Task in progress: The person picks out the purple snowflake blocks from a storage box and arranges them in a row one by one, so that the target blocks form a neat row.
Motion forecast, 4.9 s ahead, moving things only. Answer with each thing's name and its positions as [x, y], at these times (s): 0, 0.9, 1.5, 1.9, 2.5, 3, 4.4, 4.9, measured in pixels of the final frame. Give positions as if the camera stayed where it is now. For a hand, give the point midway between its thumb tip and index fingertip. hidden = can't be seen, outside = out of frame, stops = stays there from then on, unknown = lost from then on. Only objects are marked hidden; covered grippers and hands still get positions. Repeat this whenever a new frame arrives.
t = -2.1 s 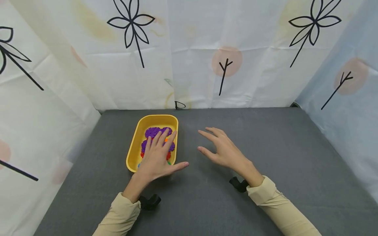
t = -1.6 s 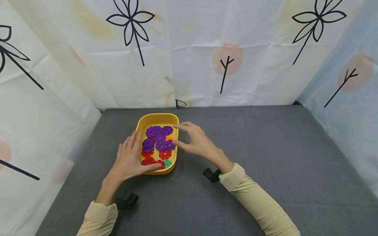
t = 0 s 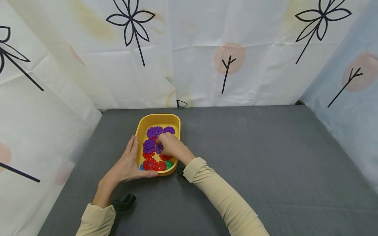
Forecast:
purple snowflake block: [159, 148] [158, 144] [177, 135] [192, 141] stops
right hand: [156, 150] [152, 147] [172, 135] [188, 142] [187, 145] [178, 136] [164, 153] [162, 154]

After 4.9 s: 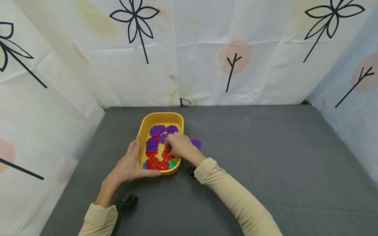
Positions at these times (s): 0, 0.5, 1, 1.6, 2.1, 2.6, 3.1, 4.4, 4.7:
purple snowflake block: [169, 148] [169, 146] [167, 141] [169, 137] [182, 134] [198, 135] [209, 141] stops
right hand: [165, 153] [162, 150] [159, 146] [162, 139] [176, 135] [193, 137] [204, 143] stops

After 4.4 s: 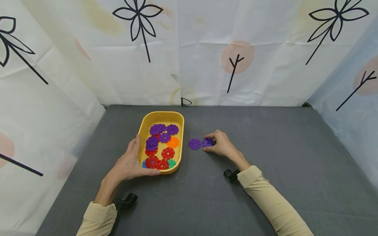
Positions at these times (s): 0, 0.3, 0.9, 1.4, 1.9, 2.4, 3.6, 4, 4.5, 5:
purple snowflake block: [152, 142] [152, 142] [152, 142] [152, 142] [152, 142] [152, 142] [152, 147] [152, 145] [152, 139] [179, 136]
left hand: [147, 151] [147, 151] [147, 151] [147, 151] [148, 154] [150, 158] stops
right hand: [203, 144] [202, 144] [178, 135] [154, 131] [148, 125] [149, 140] [150, 149] [149, 147] [149, 143] [176, 137]

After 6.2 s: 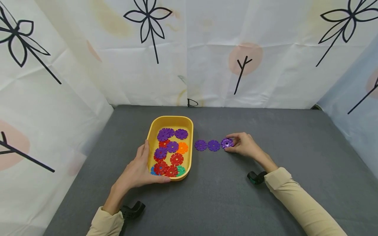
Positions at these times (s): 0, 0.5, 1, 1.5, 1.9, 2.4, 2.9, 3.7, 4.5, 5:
purple snowflake block: [161, 153] [161, 153] [161, 153] [161, 153] [161, 153] [161, 152] [161, 154] [161, 149] [195, 141] [227, 139]
right hand: [226, 144] [225, 147] [210, 138] [175, 142] [160, 152] [156, 154] [156, 155] [156, 151] [191, 143] [225, 140]

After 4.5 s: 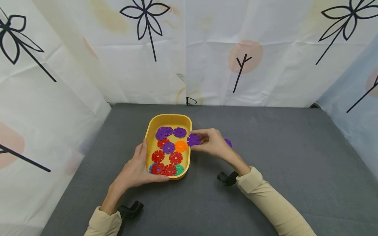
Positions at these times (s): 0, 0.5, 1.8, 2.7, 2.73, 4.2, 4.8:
purple snowflake block: [194, 140] [226, 138] [238, 144] stops
right hand: [190, 142] [224, 138] [235, 144] [185, 140] [183, 141] [162, 152] [161, 153]

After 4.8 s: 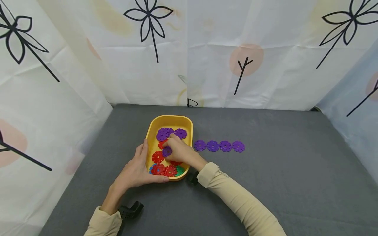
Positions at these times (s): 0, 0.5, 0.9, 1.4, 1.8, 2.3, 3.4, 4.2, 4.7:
purple snowflake block: [167, 151] [167, 153] [166, 150] [179, 143] [212, 140] [248, 144] [251, 146] stops
right hand: [162, 154] [161, 155] [159, 152] [173, 146] [207, 142] [243, 145] [247, 147] [197, 134] [175, 136]

